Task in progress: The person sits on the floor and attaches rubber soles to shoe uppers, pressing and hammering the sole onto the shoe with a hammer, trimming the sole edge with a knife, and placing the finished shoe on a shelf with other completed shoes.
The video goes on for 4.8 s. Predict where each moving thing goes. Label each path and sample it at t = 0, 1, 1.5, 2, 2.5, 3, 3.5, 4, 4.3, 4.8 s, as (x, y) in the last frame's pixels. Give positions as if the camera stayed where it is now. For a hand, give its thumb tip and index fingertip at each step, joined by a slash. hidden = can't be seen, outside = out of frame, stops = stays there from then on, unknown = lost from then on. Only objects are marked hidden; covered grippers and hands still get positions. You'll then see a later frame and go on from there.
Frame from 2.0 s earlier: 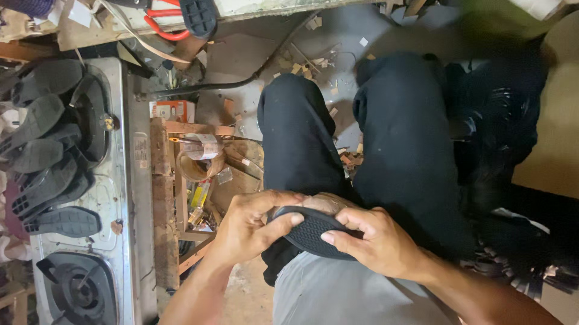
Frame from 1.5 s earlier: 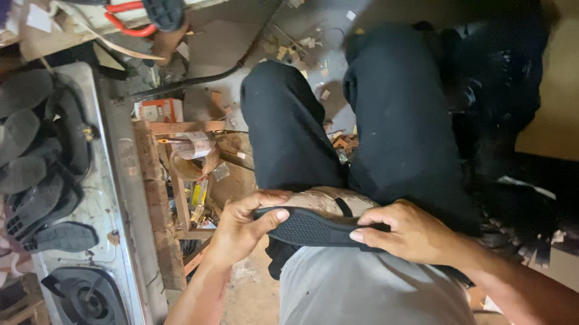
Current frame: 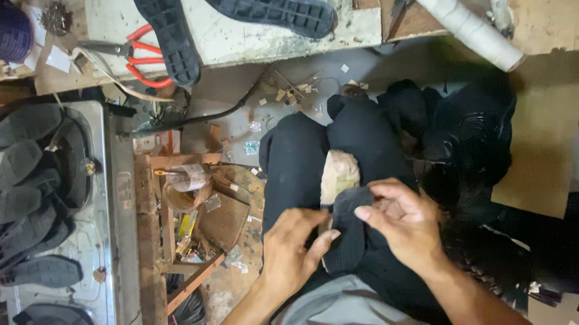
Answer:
beige shoe with black rubber sole: (343, 212) (344, 209) (348, 240) (334, 245) (324, 259) (314, 260) (312, 257) (319, 254) (320, 249) (349, 259)
left hand: (333, 234)/(323, 214) (343, 200)/(336, 149) (357, 236)/(352, 202) (337, 254)/(320, 219) (318, 276)/(310, 244) (308, 276)/(303, 261) (310, 278)/(309, 258) (312, 268)/(301, 256) (311, 271)/(301, 259) (339, 280)/(348, 237)
right hand: (361, 210)/(367, 188) (363, 201)/(368, 183) (366, 238)/(374, 219) (349, 251)/(357, 236) (330, 270)/(341, 253) (326, 276)/(340, 263) (326, 265)/(339, 261) (342, 263)/(355, 259) (338, 256)/(353, 250) (362, 277)/(366, 252)

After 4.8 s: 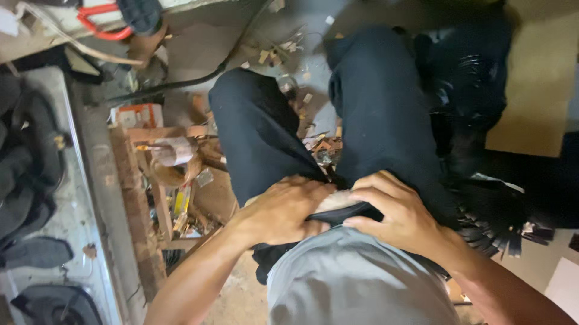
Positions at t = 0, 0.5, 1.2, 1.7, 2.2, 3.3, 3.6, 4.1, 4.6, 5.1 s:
beige shoe with black rubber sole: (335, 208) (336, 221) (335, 224) (339, 224) (318, 178) (341, 200) (342, 193) (345, 188) (346, 178) (341, 181)
hammer with white wrapped handle: outside outside outside outside outside outside outside (430, 213) (433, 203) (429, 194)
left hand: (326, 230)/(333, 187) (326, 246)/(339, 198) (343, 251)/(344, 198) (344, 248)/(347, 207) (280, 185)/(277, 110) (269, 151)/(303, 135) (304, 119)/(320, 115) (330, 126)/(333, 118) (337, 116)/(339, 110) (347, 120)/(334, 111)
right hand: (348, 223)/(351, 197) (368, 224)/(372, 217) (356, 235)/(354, 212) (365, 238)/(362, 217) (368, 217)/(326, 168) outside outside (396, 203)/(392, 184) (393, 194)/(390, 179) (393, 175)/(384, 168)

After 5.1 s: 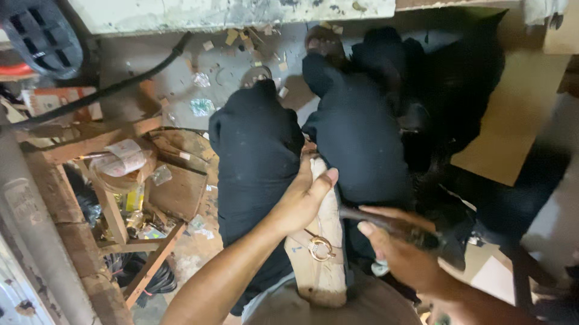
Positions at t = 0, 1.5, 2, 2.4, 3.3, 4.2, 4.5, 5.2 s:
beige shoe with black rubber sole: (320, 235) outside outside outside (311, 187) (318, 205) (318, 201) (322, 250)
hammer with white wrapped handle: (398, 235) outside outside (441, 321) (372, 303) (390, 237) (401, 217) (402, 253)
left hand: (331, 172)/(315, 145) outside/(366, 312) outside outside (303, 201)/(336, 205) (302, 217)/(345, 223) (306, 218)/(342, 217) (307, 196)/(321, 182)
right hand: (371, 229)/(362, 215) outside outside/(402, 307) (398, 309)/(395, 250) (345, 281)/(347, 261) (363, 225)/(362, 211) (360, 215)/(357, 205) (374, 235)/(358, 222)

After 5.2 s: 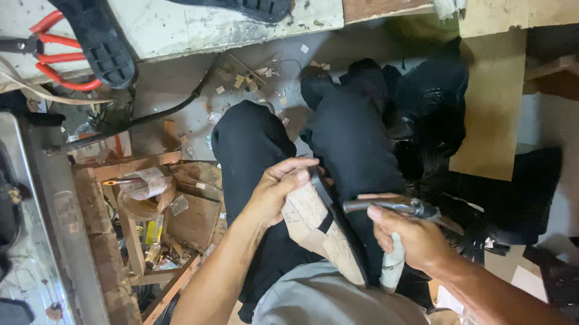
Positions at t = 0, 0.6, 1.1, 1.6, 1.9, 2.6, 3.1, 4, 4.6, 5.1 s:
beige shoe with black rubber sole: (324, 226) (323, 217) (322, 213) (324, 215) (313, 215) (333, 291) (327, 291) (312, 195) (317, 196) (318, 194)
hammer with white wrapped handle: (400, 221) (398, 208) (396, 194) (398, 180) (403, 196) (436, 285) (398, 291) (419, 262) (418, 242) (404, 225)
left hand: (305, 175)/(317, 164) (314, 166)/(319, 161) (320, 166)/(323, 162) (321, 163)/(324, 162) (308, 184)/(308, 167) outside/(338, 281) (336, 310)/(325, 272) (312, 213)/(321, 196) (321, 220)/(322, 199) (321, 217)/(326, 197)
right hand: (374, 212)/(359, 205) (371, 204)/(352, 197) (362, 200)/(351, 192) (364, 184)/(352, 178) (376, 192)/(361, 182) (400, 303)/(379, 273) (362, 323)/(359, 249) (390, 263)/(380, 239) (385, 245)/(376, 230) (376, 231)/(364, 221)

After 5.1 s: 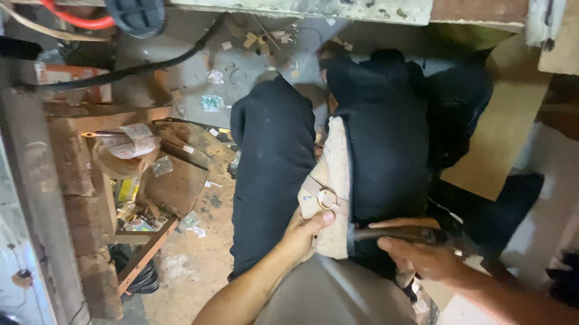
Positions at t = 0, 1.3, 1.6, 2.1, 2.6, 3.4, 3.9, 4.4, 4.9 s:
beige shoe with black rubber sole: (328, 191) (319, 176) (316, 146) (313, 149) (329, 138) (343, 138) (343, 140) (346, 143) (351, 151)
hammer with white wrapped handle: (409, 239) (371, 249) (398, 233) (403, 202) outside outside (450, 239) (425, 179) (564, 268)
left hand: (329, 216)/(334, 196) (289, 230)/(274, 196) (251, 148)/(254, 124) (264, 147)/(262, 129) (265, 141)/(264, 123) (322, 171)/(313, 109) (319, 171)/(314, 114) (322, 174)/(316, 120) (325, 182)/(323, 127)
right hand: (382, 240)/(369, 227) (359, 255)/(355, 225) (380, 248)/(378, 218) (378, 233)/(379, 211) outside/(429, 286) outside (378, 225)/(378, 210) (404, 206)/(416, 193) (491, 240)/(482, 220)

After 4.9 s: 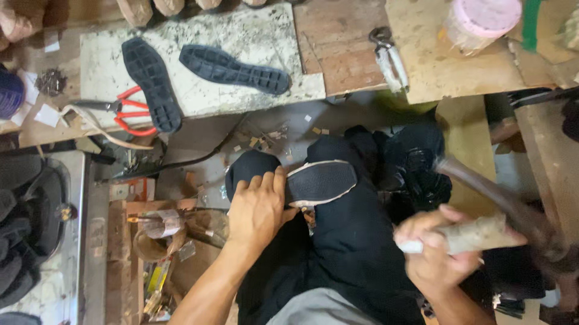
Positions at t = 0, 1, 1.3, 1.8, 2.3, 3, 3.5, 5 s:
beige shoe with black rubber sole: (306, 184) (301, 182) (296, 186) (298, 184) (296, 177) (290, 176) (290, 178) (296, 214)
hammer with white wrapped handle: (479, 230) (331, 194) (340, 196) (381, 210) (389, 260) (337, 180) (359, 132) (348, 86)
left hand: (294, 214)/(279, 169) (281, 219)/(268, 169) (278, 216)/(255, 183) (277, 216)/(254, 182) (271, 207)/(255, 176) (270, 202)/(255, 172) (264, 194)/(256, 172) (286, 225)/(298, 215)
right hand: (415, 222)/(410, 210) (331, 221)/(336, 210) (333, 227)/(337, 210) (339, 231)/(339, 230) (326, 264)/(320, 246) (329, 214)/(329, 187) (346, 167)/(355, 157) (323, 231)/(318, 209)

